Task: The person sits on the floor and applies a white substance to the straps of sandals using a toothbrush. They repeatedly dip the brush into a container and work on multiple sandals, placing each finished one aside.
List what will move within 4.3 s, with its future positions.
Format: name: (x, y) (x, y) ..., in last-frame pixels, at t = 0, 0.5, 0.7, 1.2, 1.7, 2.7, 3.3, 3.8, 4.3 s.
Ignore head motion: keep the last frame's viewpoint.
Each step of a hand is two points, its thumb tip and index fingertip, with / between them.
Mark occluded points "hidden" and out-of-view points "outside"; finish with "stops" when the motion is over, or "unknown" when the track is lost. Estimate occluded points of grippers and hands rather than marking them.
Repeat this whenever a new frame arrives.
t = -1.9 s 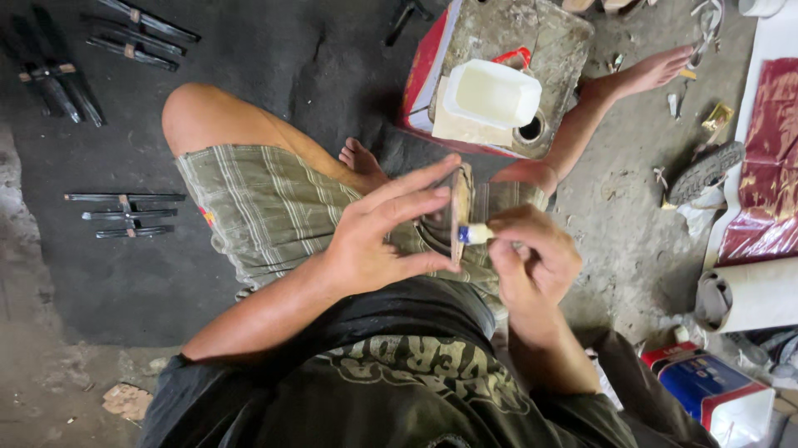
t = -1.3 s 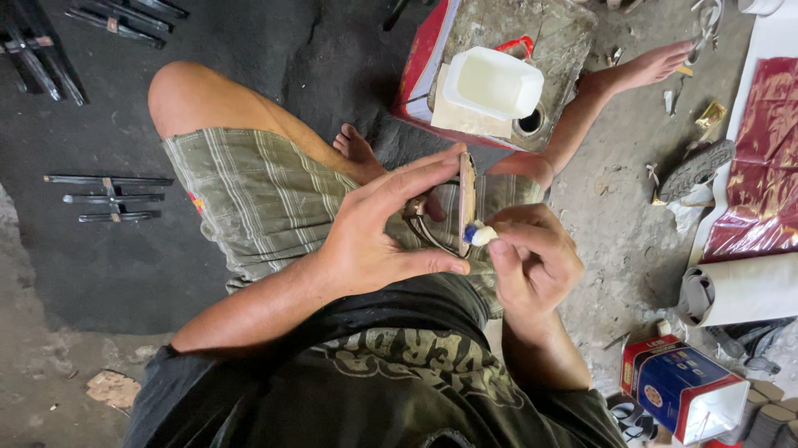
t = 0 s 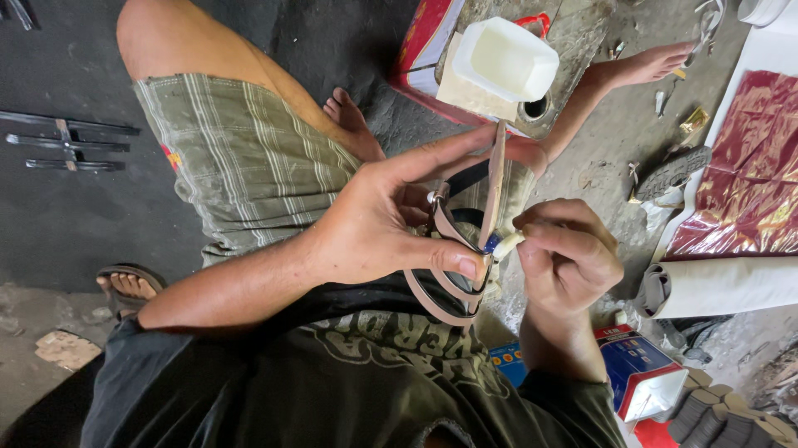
tan strappy sandal: (480, 230) (414, 197) (396, 206) (433, 200) (453, 208) (460, 211) (454, 204) (454, 207) (435, 220)
blue and white toothbrush: (514, 240) (555, 76) (549, 72) (512, 141) (490, 196) (499, 205) (486, 238) (493, 239) (471, 234)
left hand: (468, 268)/(484, 128) (381, 109)/(415, 106) (368, 115)/(420, 151) (410, 131)/(428, 83) (446, 167)/(454, 92) (454, 177)/(455, 106) (441, 155)/(445, 86) (443, 164)/(446, 95) (418, 163)/(438, 109)
right hand: (519, 239)/(533, 226) (550, 84)/(553, 68) (526, 63)/(522, 52) (525, 153)/(520, 141) (498, 195)/(499, 186) (504, 206)/(512, 197) (491, 233)/(499, 223) (503, 236)/(507, 225) (486, 235)/(487, 232)

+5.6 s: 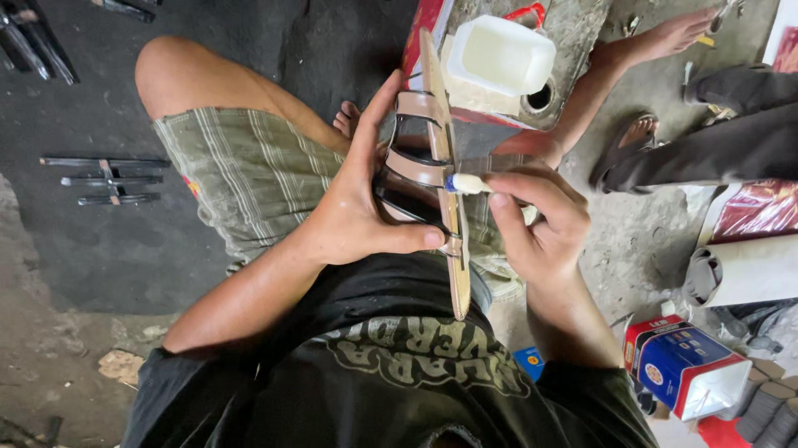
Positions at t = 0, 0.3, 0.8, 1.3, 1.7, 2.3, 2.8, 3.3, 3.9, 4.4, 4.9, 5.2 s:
tan strappy sandal: (439, 174) (439, 167) (432, 153) (430, 156) (441, 171) (431, 159) (451, 145) (439, 139) (409, 134) (434, 143) (434, 136) (444, 158)
blue and white toothbrush: (486, 185) (492, 213) (499, 235) (503, 245) (500, 232) (498, 248) (522, 295) (554, 143) (564, 72) (469, 206) (471, 220) (482, 194)
left hand: (440, 237)/(390, 83) (447, 238)/(382, 79) (442, 216)/(362, 55) (440, 214)/(351, 62) (448, 246)/(380, 83) (438, 216)/(354, 60) (428, 172)/(372, 63) (443, 172)/(418, 108) (404, 167)/(384, 134) (422, 190)/(420, 200) (423, 182)/(430, 172) (435, 194)/(434, 139)
right hand: (497, 193)/(497, 181) (500, 213)/(502, 201) (506, 230)/(510, 220) (511, 238)/(513, 227) (512, 230)/(513, 220) (509, 244)/(513, 234) (490, 229)/(524, 225) (548, 152)/(557, 139) (546, 70)/(544, 64) (484, 208)/(482, 196) (477, 227)/(481, 215) (491, 201)/(495, 187)

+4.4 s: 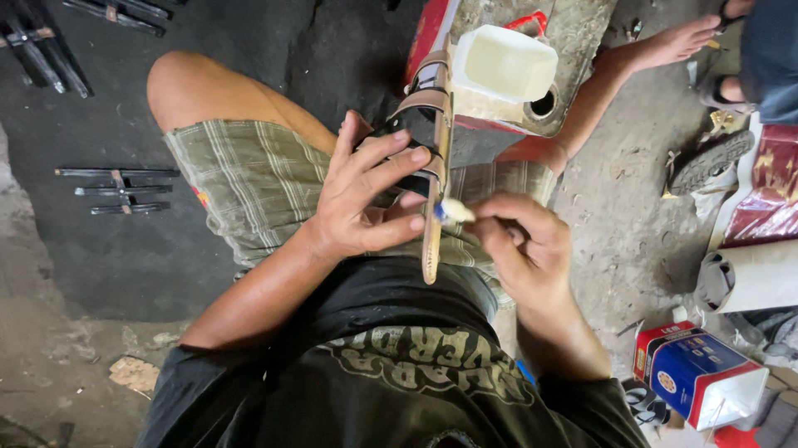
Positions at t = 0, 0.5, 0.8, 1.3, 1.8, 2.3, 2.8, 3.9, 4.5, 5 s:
tan strappy sandal: (436, 156) (436, 149) (446, 171) (465, 183) (463, 222) (460, 222) (459, 219) (463, 208) (455, 187) (447, 191)
blue and white toothbrush: (471, 217) (473, 231) (485, 205) (501, 180) (521, 141) (515, 171) (516, 203) (518, 196) (506, 238) (498, 262)
left hand: (425, 202)/(422, 212) (426, 193)/(432, 184) (437, 206)/(435, 153) (451, 224)/(452, 133) (453, 214)/(465, 110) (453, 202)/(449, 100) (451, 193)/(445, 90) (455, 188)/(444, 92) (444, 194)/(424, 96) (435, 182)/(414, 87)
right hand: (487, 219)/(484, 206) (480, 239)/(484, 226) (493, 212)/(497, 199) (510, 188)/(512, 178) (530, 153)/(535, 136) (524, 179)/(530, 165) (527, 201)/(532, 192) (526, 199)/(534, 189) (514, 232)/(517, 224) (508, 243)/(514, 235)

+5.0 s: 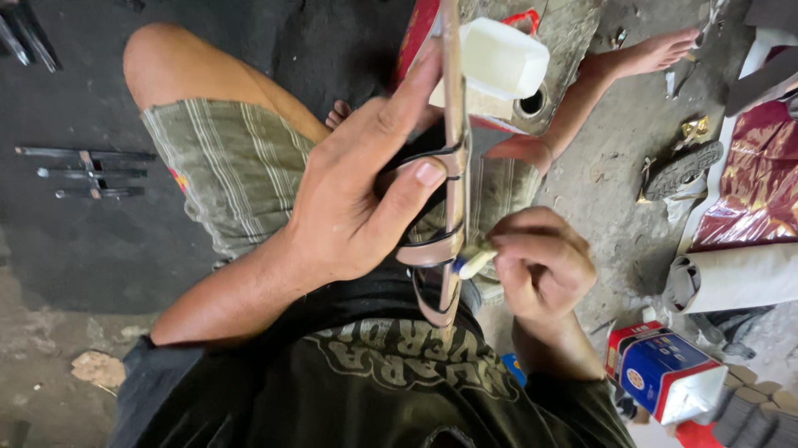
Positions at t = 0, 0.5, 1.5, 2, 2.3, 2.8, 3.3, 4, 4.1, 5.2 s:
tan strappy sandal: (449, 180) (394, 205) (419, 149) (428, 156) (428, 161) (431, 168) (428, 164) (416, 169) (414, 171) (489, 152)
blue and white toothbrush: (489, 255) (561, 83) (465, 211) (473, 213) (467, 236) (478, 229) (469, 260) (458, 272) (448, 257) (514, 231)
left hand: (437, 171)/(421, 72) (383, 146)/(408, 149) (397, 121)/(405, 116) (407, 122)/(413, 117) (404, 115)/(411, 112) (412, 117)/(414, 114) (406, 107)/(411, 99) (391, 105)/(412, 112) (391, 109)/(411, 116) (418, 219)/(418, 189)
right hand: (500, 237)/(505, 229) (537, 69)/(534, 57) (471, 219)/(473, 208) (483, 218)/(487, 206) (473, 237)/(479, 225) (484, 234)/(490, 221) (477, 254)/(484, 243) (475, 258)/(474, 249) (468, 247)/(470, 239) (578, 189)/(573, 147)

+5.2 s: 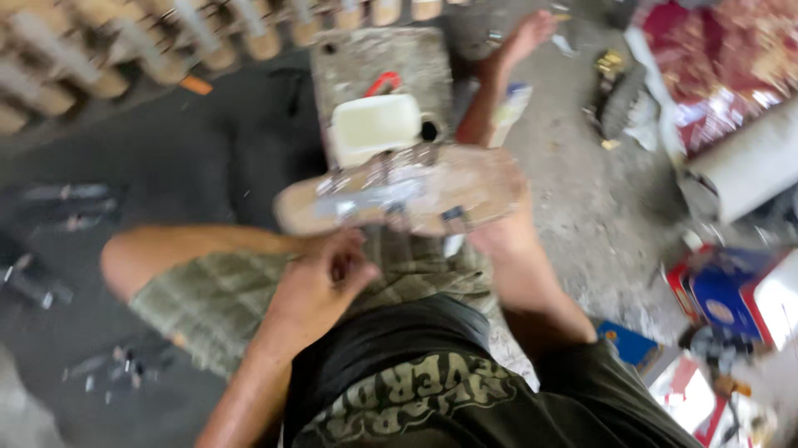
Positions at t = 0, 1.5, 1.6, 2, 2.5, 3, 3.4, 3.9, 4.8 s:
tan strappy sandal: (401, 193) hidden hidden hidden outside outside hidden hidden hidden
blue and white toothbrush: (454, 244) (508, 145) (498, 151) (497, 154) (490, 157) (475, 166) (463, 121) (389, 201) (437, 154)
tan strappy sandal: hidden outside outside outside outside outside (438, 41) (307, 165) (256, 152)
right hand: (480, 185)/(461, 154) (487, 151)/(489, 152) (476, 157)/(477, 158) (477, 159)/(478, 161) (468, 164)/(472, 169) (461, 173)/(453, 185) (418, 170)/(415, 150) (365, 254)/(383, 216) (444, 155)/(442, 146)

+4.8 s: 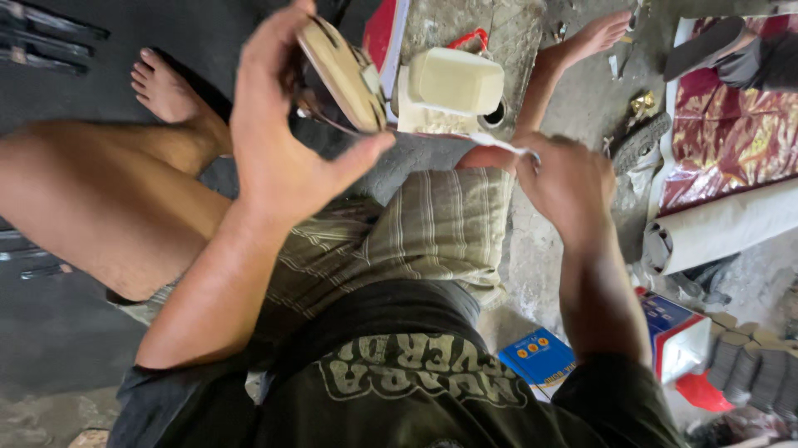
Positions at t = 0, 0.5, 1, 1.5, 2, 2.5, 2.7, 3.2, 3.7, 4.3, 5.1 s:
blue and white toothbrush: (514, 149) (458, 160) (470, 151) (470, 175) (472, 199) (478, 186) (484, 175) (485, 184) (486, 191) (480, 188) (508, 79)
tan strappy sandal: (339, 77) (404, 80) (416, 90) (429, 131) (441, 167) (443, 176) (447, 180) (445, 207) (447, 220) (434, 222) (383, 145)
left hand: (388, 138)/(296, 29) (420, 171)/(418, 142) (415, 173)/(430, 156) (426, 206)/(431, 141) (436, 234)/(433, 126) (438, 244)/(426, 108) (438, 242)/(429, 110) (431, 228)/(435, 105) (434, 186)/(434, 100) (416, 174)/(432, 112) (329, 81)/(392, 78)
right hand: (522, 154)/(522, 143) (467, 188)/(466, 169) (475, 174)/(480, 160) (476, 191)/(478, 174) (476, 201)/(482, 187) (483, 193)/(491, 180) (491, 185)/(500, 174) (491, 192)/(497, 179) (488, 196)/(497, 183) (491, 186)/(495, 172) (473, 88)/(468, 78)

